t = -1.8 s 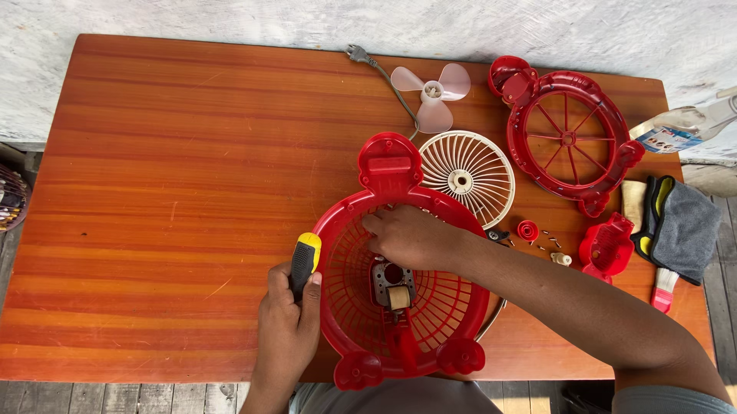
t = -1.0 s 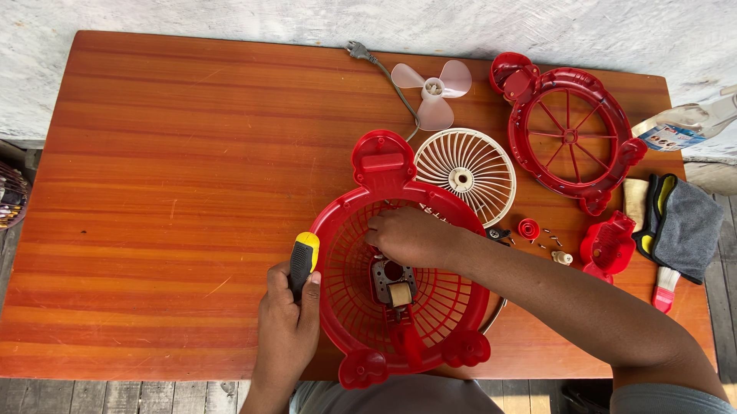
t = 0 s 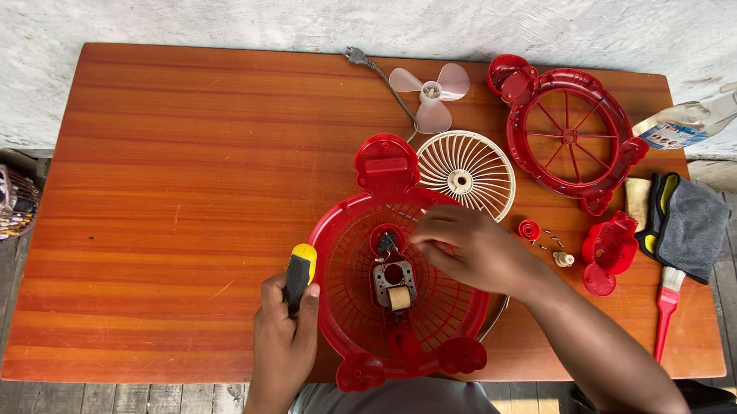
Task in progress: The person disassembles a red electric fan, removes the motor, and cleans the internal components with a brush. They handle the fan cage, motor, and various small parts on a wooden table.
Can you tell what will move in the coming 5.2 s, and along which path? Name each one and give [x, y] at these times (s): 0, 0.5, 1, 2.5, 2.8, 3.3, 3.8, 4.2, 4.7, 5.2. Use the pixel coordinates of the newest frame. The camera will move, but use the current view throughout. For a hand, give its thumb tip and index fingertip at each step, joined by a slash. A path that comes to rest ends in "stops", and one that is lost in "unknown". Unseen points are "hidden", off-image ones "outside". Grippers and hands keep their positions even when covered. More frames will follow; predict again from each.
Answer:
yellow and black screwdriver: [299, 276] [355, 297] [370, 300] [523, 245] [499, 247] [490, 252] [489, 251] [505, 263] [436, 256] [407, 260]
red fan cage housing: [398, 276] [388, 267] [388, 267] [388, 267] [388, 267] [388, 267] [388, 267] [388, 267] [392, 263] [394, 269]
metal motor stator with coil: [394, 284] [394, 284] [394, 284] [396, 285] [396, 285] [378, 279] [363, 258] [368, 263] [379, 282] [361, 304]
small black wired switch: [386, 243] [386, 243] [386, 243] [386, 243] [386, 243] [386, 243] [389, 243] [388, 247] [394, 259] [394, 265]
left hand: [312, 289]/[300, 285] [355, 314]/[347, 289] [366, 299]/[364, 277] [382, 313]/[380, 263] [384, 314]/[387, 257] [381, 311]/[367, 247] [362, 288]/[353, 242] [365, 298]/[357, 240] [378, 322]/[362, 250] [365, 339]/[343, 267]
right hand: [426, 252]/[420, 245] [543, 285]/[542, 276] [564, 299]/[563, 291] [553, 288]/[544, 271] [528, 286]/[521, 270] [522, 292]/[518, 273] [526, 291]/[514, 268] [502, 314]/[488, 277] [434, 300]/[432, 263] [404, 295]/[409, 279]

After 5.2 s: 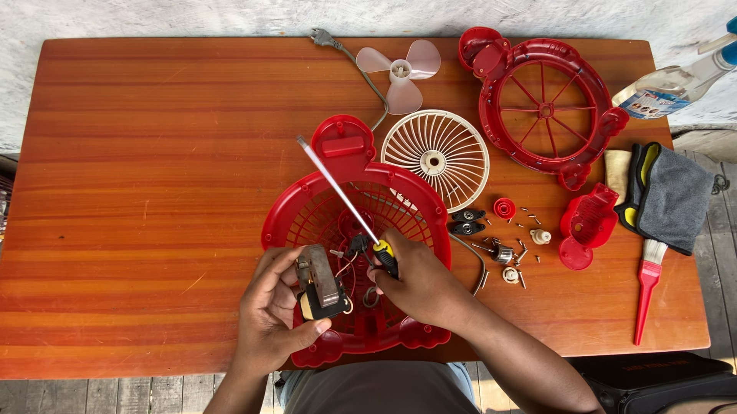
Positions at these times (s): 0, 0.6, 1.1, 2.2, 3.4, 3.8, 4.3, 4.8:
yellow and black screwdriver: [374, 238] [388, 227] [385, 230] [420, 245] [441, 294] [447, 273] [443, 272] [446, 281]
red fan cage housing: [355, 247] [355, 236] [373, 227] stops
metal motor stator with coil: [320, 283] [334, 286] [340, 288] [376, 281] [382, 292] [384, 296] [384, 302] [383, 305]
small black wired switch: [357, 244] [368, 223] [364, 230] [354, 220] [351, 214] [338, 228] [331, 245] [333, 245]
left hand: [328, 318]/[303, 247] [345, 316]/[318, 252] [347, 317]/[322, 255] [373, 306]/[359, 253] [360, 305]/[365, 295] [367, 319]/[366, 311] [363, 331]/[370, 326] [361, 331]/[366, 326]
right hand: [371, 274]/[377, 257] [377, 259]/[385, 254] [367, 267]/[377, 260] [394, 287]/[394, 267] [403, 306]/[407, 296] [408, 300]/[412, 280] [405, 302]/[405, 278] [404, 306]/[408, 286]

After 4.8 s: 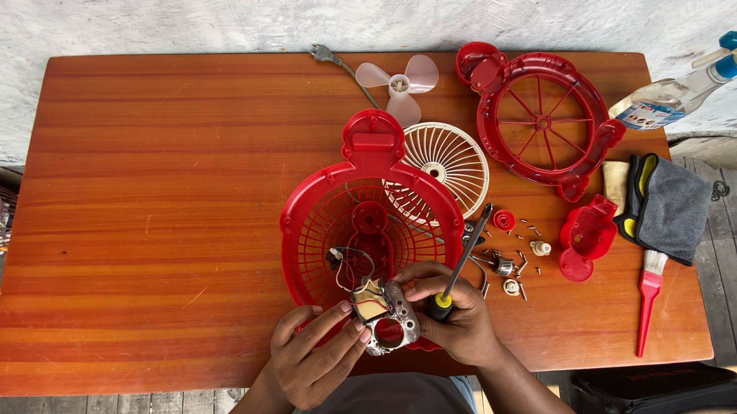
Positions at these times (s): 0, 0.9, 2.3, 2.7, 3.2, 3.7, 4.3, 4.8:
yellow and black screwdriver: [447, 292] [449, 285] [449, 281] [448, 284] [453, 290] [441, 260] [430, 275] [437, 276]
metal motor stator with coil: [385, 317] [389, 310] [396, 308] [386, 310] [387, 316] [383, 277] [371, 278] [327, 279]
small black wired switch: [334, 258] [335, 255] [343, 240] [347, 237] [355, 237] [382, 232] [383, 230] [384, 238]
left hand: [363, 344]/[368, 339] [372, 336]/[372, 332] [377, 326]/[384, 317] [371, 326]/[372, 320] [369, 323]/[366, 319] [361, 294]/[352, 256] [355, 292]/[345, 243] [314, 284]/[322, 238]
right hand: [405, 318]/[409, 298] [409, 314]/[410, 286] [416, 318]/[412, 283] [404, 327]/[410, 281] [409, 326]/[413, 292] [417, 286]/[413, 277] [386, 307]/[397, 289] [399, 300]/[400, 287]

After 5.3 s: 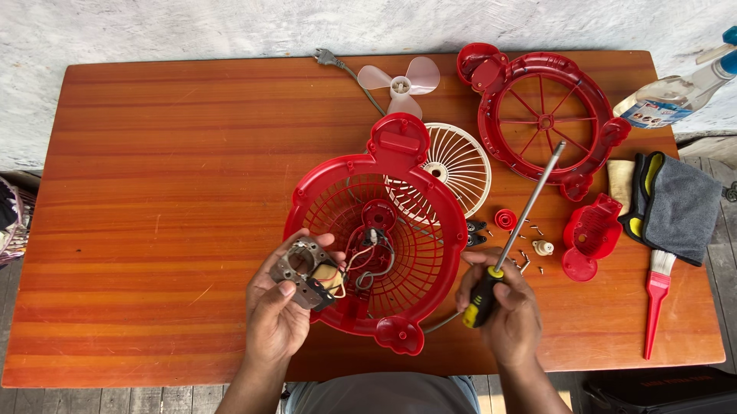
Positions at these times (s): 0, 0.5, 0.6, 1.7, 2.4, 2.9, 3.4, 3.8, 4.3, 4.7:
yellow and black screwdriver: [500, 262] [458, 298] [450, 298] [484, 286] stops
metal motor stator with coil: [309, 274] [299, 277] [300, 280] [426, 334] [377, 373] [401, 369] [408, 330] [412, 333] [426, 331] [430, 328]
small black wired switch: [372, 236] [360, 233] [359, 234] [392, 232] [382, 270] [369, 257] [361, 232] stops
left hand: [291, 279]/[305, 233] [280, 288]/[288, 235] [282, 290]/[290, 237] [424, 400]/[404, 321] [373, 276]/[378, 248] [360, 267]/[359, 241] [349, 245]/[354, 223] stops
right hand: [501, 286]/[470, 259] [443, 298]/[450, 284] [435, 301]/[445, 288] [416, 346]/[401, 303] [398, 399]/[364, 380] [424, 392]/[390, 351] [427, 352]/[394, 306] [426, 352]/[399, 310] [441, 354]/[417, 303] [438, 351]/[421, 302]

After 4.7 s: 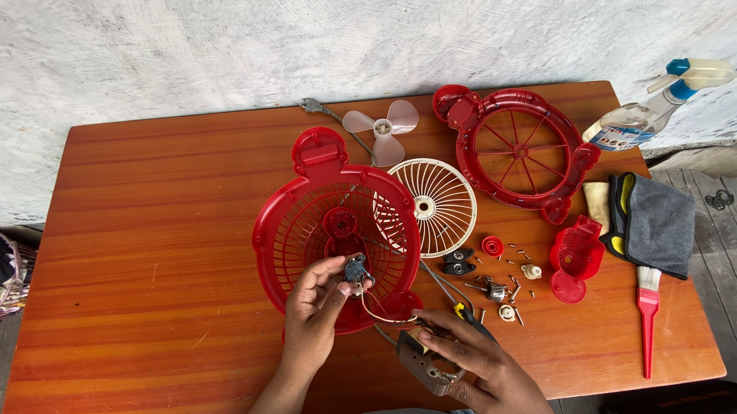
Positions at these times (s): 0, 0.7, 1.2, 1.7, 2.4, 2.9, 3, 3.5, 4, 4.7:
metal motor stator with coil: [428, 361] [433, 352] [437, 347] [437, 348] [432, 350] [430, 355] [429, 356] [427, 359] [427, 360] [425, 365]
small black wired switch: [356, 270] [357, 271] [361, 275] [369, 273] [365, 280] [366, 289] [368, 289] [374, 292] [386, 289] [373, 290]
left hand: [344, 284]/[345, 259] [354, 287]/[349, 264] [360, 294]/[354, 272] [355, 286]/[359, 271] [353, 288]/[350, 273] [355, 297]/[356, 286] [357, 300]/[358, 288] [363, 303]/[366, 292] [378, 304]/[383, 295] [367, 301]/[363, 277]
right hand: [439, 385]/[417, 335] [440, 376]/[425, 328] [443, 370]/[429, 323] [441, 369]/[428, 324] [440, 375]/[425, 329] [439, 376]/[423, 330] [440, 378]/[422, 332] [437, 381]/[419, 335] [434, 383]/[417, 337] [438, 390]/[417, 341]

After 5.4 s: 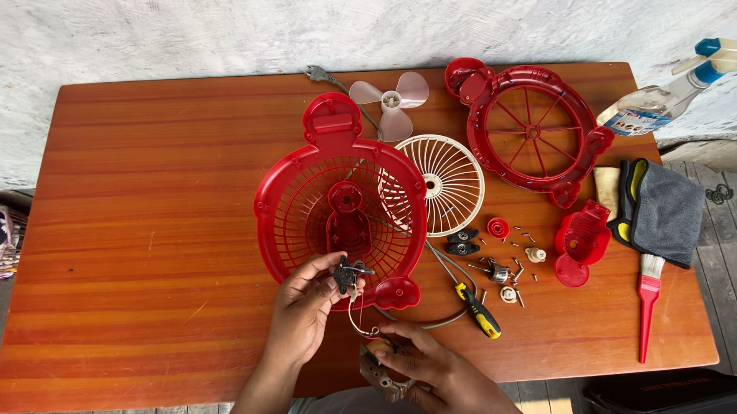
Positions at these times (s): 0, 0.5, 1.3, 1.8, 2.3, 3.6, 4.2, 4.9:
metal motor stator with coil: [386, 368] [388, 338] [378, 332] [373, 337] stops
small black wired switch: [347, 276] [343, 276] [366, 291] [358, 306] [355, 298] [369, 291] [370, 296] [375, 298]
left hand: [331, 278]/[342, 257] [329, 275]/[341, 257] [351, 292]/[358, 281] [345, 310]/[348, 302] [344, 298]/[344, 288] [358, 300]/[356, 293] [359, 304]/[361, 293] [360, 310]/[359, 303]
right hand: [405, 389]/[377, 358] [398, 370]/[378, 339] [390, 356]/[373, 332] [388, 360]/[372, 337] [405, 372]/[395, 344] [362, 316]/[372, 283] [368, 319]/[366, 276] [366, 324]/[369, 284]

